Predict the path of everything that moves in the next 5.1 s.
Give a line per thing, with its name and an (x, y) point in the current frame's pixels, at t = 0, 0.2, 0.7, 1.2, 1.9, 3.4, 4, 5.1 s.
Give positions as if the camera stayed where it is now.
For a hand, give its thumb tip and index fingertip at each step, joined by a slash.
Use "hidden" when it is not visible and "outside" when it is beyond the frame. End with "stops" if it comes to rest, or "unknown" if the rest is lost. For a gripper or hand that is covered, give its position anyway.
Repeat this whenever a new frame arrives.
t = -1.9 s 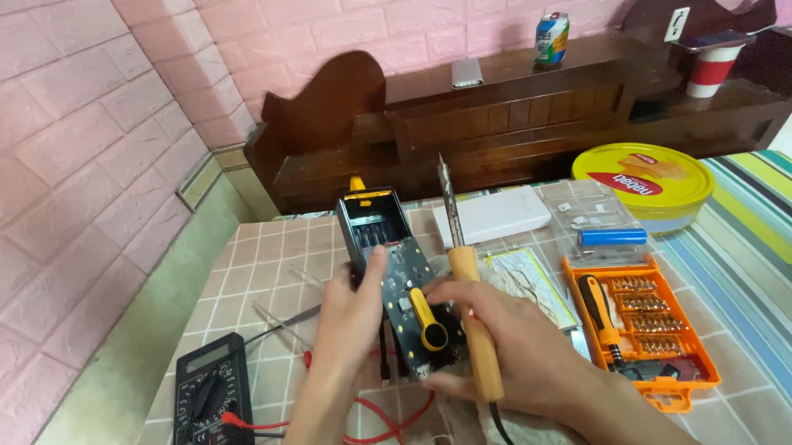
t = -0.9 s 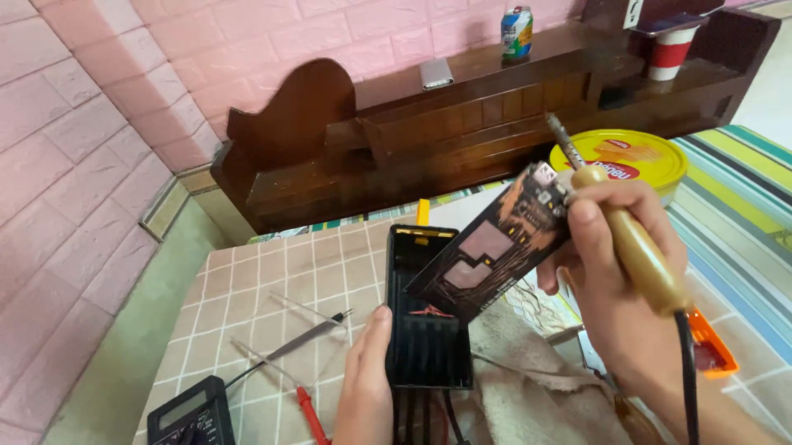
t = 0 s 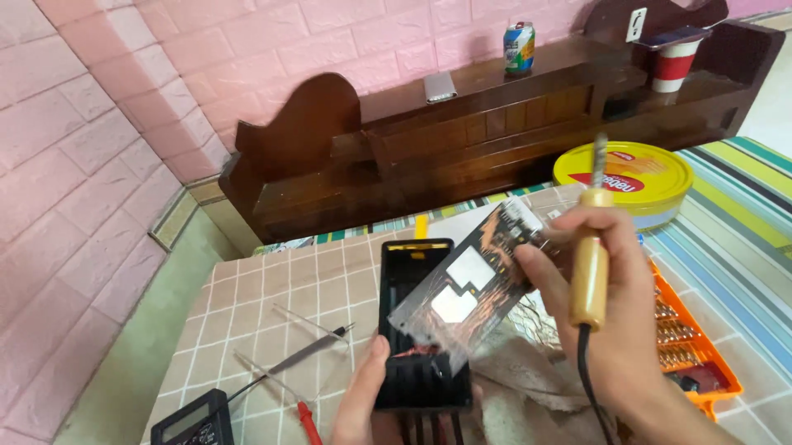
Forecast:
wooden-handled soldering iron: (595, 210) (642, 200) (632, 204) (610, 209) (561, 228) (584, 229) (586, 327) (580, 350)
black power bank case with yellow strap: (421, 331) (423, 319) (434, 323) (437, 317) (373, 309) (349, 305) (387, 310) (350, 302)
black circuit board with yellow piece: (468, 286) (488, 253) (484, 259) (484, 257) (427, 295) (389, 370) (413, 377) (391, 365)
left hand: (402, 334)/(422, 302) (397, 355)/(377, 329) (413, 371)/(406, 314) (375, 313)/(446, 316) (363, 359)/(387, 321) (365, 346)/(348, 313) (398, 364)/(360, 301) (369, 347)/(349, 307)
right hand: (525, 254)/(558, 231) (545, 245)/(603, 227) (555, 237)/(601, 231) (546, 237)/(574, 224) (495, 280)/(528, 251) (654, 203)/(568, 213) (641, 262)/(593, 294) (639, 263)/(584, 333)

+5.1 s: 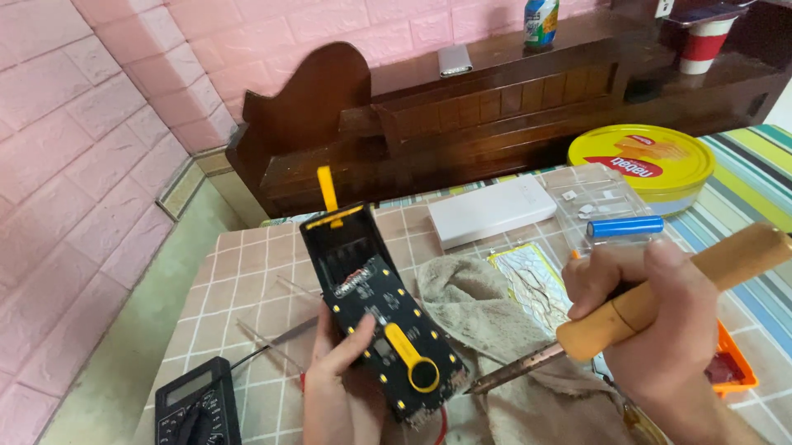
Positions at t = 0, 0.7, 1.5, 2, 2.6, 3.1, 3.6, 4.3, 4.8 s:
wooden-handled soldering iron: (594, 330) (628, 298) (615, 305) (613, 306) (613, 299) (612, 302) (619, 295) stops
black circuit board with yellow piece: (395, 339) (393, 326) (400, 330) (399, 331) (400, 325) stops
left hand: (373, 319)/(354, 280) (363, 301)/(363, 287) (377, 303)/(365, 281) stops
right hand: (668, 241)/(599, 314) (721, 218)/(623, 277) (699, 222)/(613, 286) (696, 222)/(615, 287) (691, 217)/(612, 280) (695, 220)/(614, 282) (706, 214)/(625, 284) (705, 217)/(618, 283) (710, 213)/(628, 282)

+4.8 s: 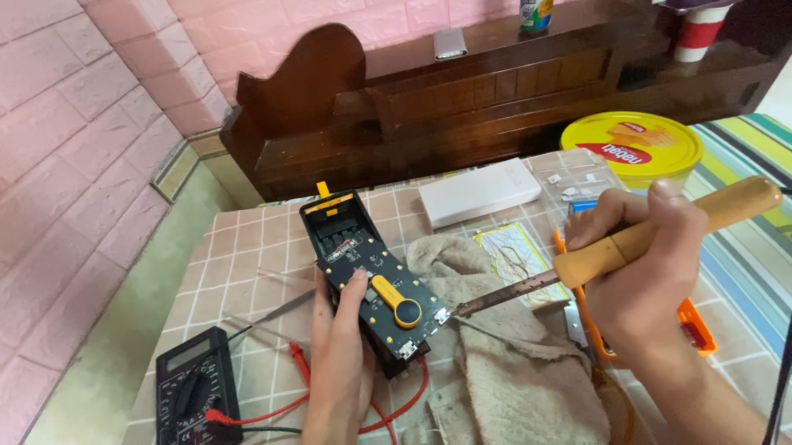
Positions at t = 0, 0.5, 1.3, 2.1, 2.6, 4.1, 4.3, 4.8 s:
wooden-handled soldering iron: (584, 263) (586, 264) (585, 265) (582, 264) (583, 261) (575, 259) (569, 262) (552, 279)
left hand: (362, 272)/(352, 251) (362, 271)/(355, 251) (364, 272)/(353, 250) (365, 272)/(355, 252) (365, 273)/(354, 254) (364, 275)/(336, 255) (365, 275)/(337, 255) (376, 276)/(349, 252)
right hand: (663, 186)/(592, 251) (662, 187)/(591, 253) (658, 188)/(593, 255) (654, 189)/(593, 255) (654, 184)/(589, 248) (636, 183)/(574, 247) (629, 187)/(569, 246) (603, 200)/(557, 268)

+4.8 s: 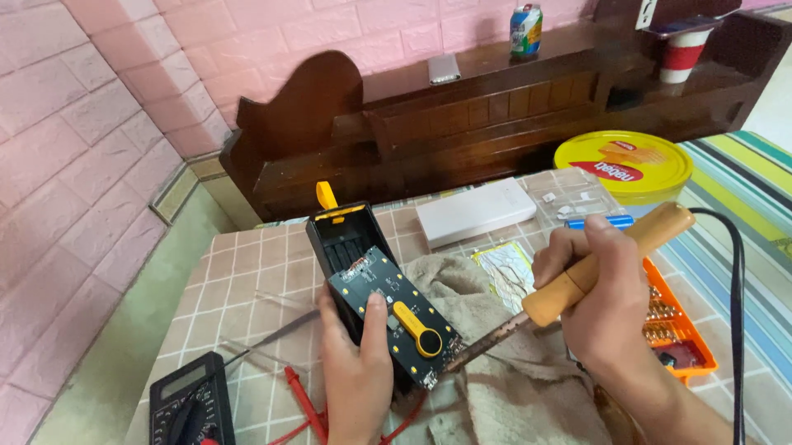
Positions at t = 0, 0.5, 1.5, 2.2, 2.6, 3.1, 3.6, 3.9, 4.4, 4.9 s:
right hand: (595, 221)/(553, 288) (589, 225)/(547, 291) (587, 228)/(542, 293) (586, 230)/(538, 295) (590, 228)/(540, 293) (588, 231)/(540, 298) (588, 231)/(538, 298) (594, 230)/(544, 297) (586, 234)/(537, 301) (588, 234)/(540, 302)

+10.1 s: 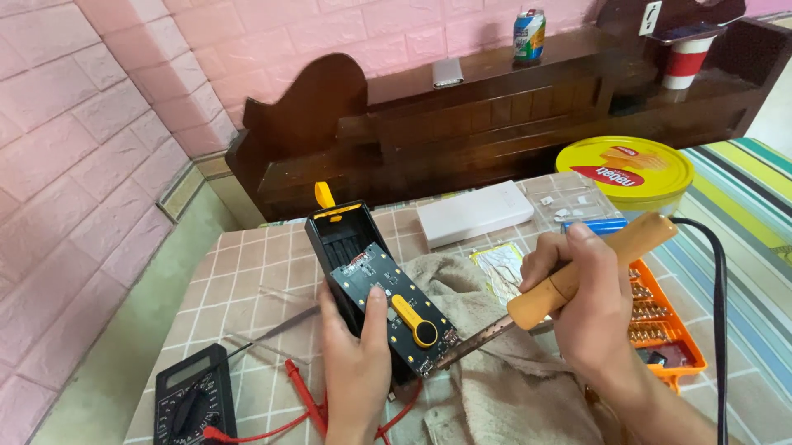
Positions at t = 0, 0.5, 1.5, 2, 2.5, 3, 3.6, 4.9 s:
wooden-handled soldering iron: (533, 304) (531, 307) (538, 298) (537, 299) (539, 298) (563, 277) (558, 283) (556, 287)
right hand: (578, 229)/(529, 293) (575, 231)/(528, 296) (581, 226)/(533, 288) (582, 228)/(535, 291) (584, 225)/(535, 287) (613, 206)/(557, 267) (600, 212)/(555, 270) (599, 214)/(554, 272)

